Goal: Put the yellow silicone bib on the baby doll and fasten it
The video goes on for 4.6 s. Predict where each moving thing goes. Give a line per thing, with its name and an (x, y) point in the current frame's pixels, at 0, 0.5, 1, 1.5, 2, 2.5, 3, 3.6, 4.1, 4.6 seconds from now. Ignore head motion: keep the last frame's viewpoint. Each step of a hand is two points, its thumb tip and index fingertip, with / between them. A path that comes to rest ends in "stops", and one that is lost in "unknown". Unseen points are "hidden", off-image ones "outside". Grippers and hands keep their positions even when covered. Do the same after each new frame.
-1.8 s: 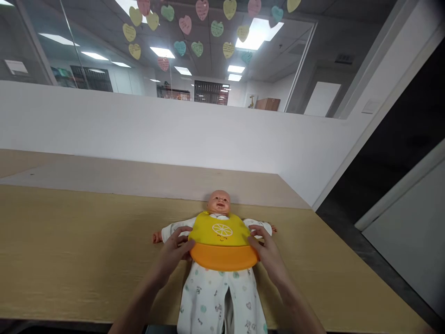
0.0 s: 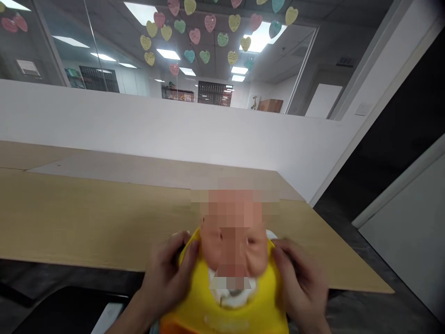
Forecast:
baby doll in white printed pajamas: (232, 295) outside outside outside outside stops
yellow silicone bib with orange pocket: (224, 314) outside outside outside outside stops
left hand: (195, 240)/(193, 257) (193, 320)/(205, 314) outside (211, 326)/outside (207, 321)/outside (209, 318)/outside (211, 317)/outside (215, 322)/outside (214, 327)/outside (207, 328)/outside

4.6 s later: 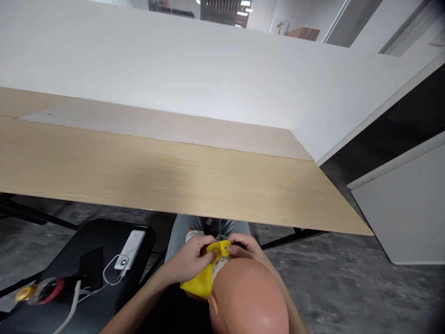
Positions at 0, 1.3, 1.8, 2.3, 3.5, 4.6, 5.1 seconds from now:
baby doll in white printed pajamas: (235, 286) (236, 283) (229, 279) (232, 281) (243, 242) (229, 182) (229, 175)
yellow silicone bib with orange pocket: (203, 276) (201, 280) (195, 299) hidden (227, 266) (228, 189) (229, 182)
left hand: (213, 252)/(216, 259) (210, 263)/(225, 244) (199, 300)/(211, 237) (206, 280)/(220, 248) (215, 208)/(221, 208) (223, 154)/(219, 159) unknown

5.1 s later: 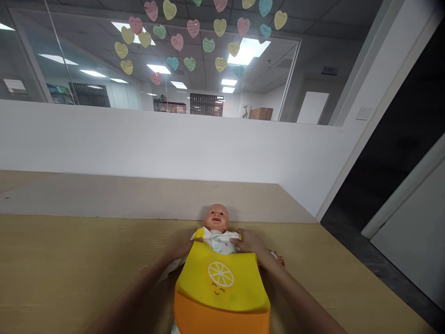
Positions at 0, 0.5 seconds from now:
baby doll in white printed pajamas: (219, 277) (218, 261)
yellow silicone bib with orange pocket: (221, 289) (222, 277)

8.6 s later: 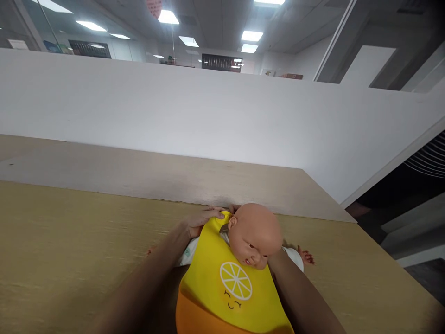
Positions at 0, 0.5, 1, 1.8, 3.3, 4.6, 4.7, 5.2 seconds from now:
baby doll in white printed pajamas: (236, 274) (232, 276) (227, 274) (226, 270) hidden hidden hidden hidden
left hand: (225, 219)/(231, 217) (225, 216)/(223, 219) (220, 227)/(223, 223) (219, 230)/(221, 224) unknown

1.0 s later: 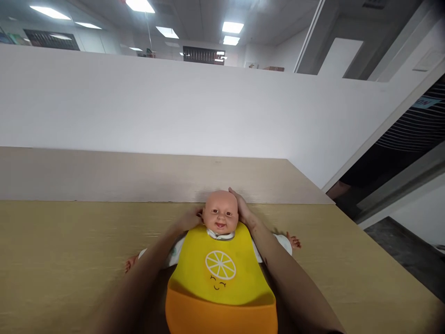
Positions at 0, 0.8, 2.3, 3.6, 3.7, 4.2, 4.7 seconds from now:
right hand: (228, 189)/(218, 199) (232, 194)/(230, 204) unknown

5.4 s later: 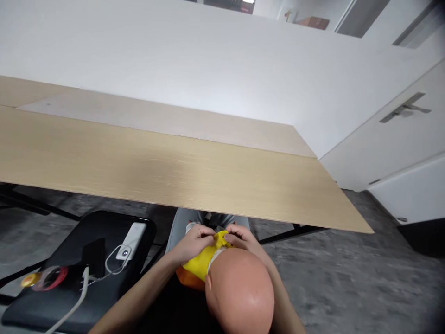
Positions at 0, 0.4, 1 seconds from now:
left hand: (211, 241)/(211, 249) (210, 241)/(213, 247) (209, 247)/(217, 225)
right hand: (224, 236)/(229, 243) (231, 233)/(234, 237) (233, 229)/(232, 231)

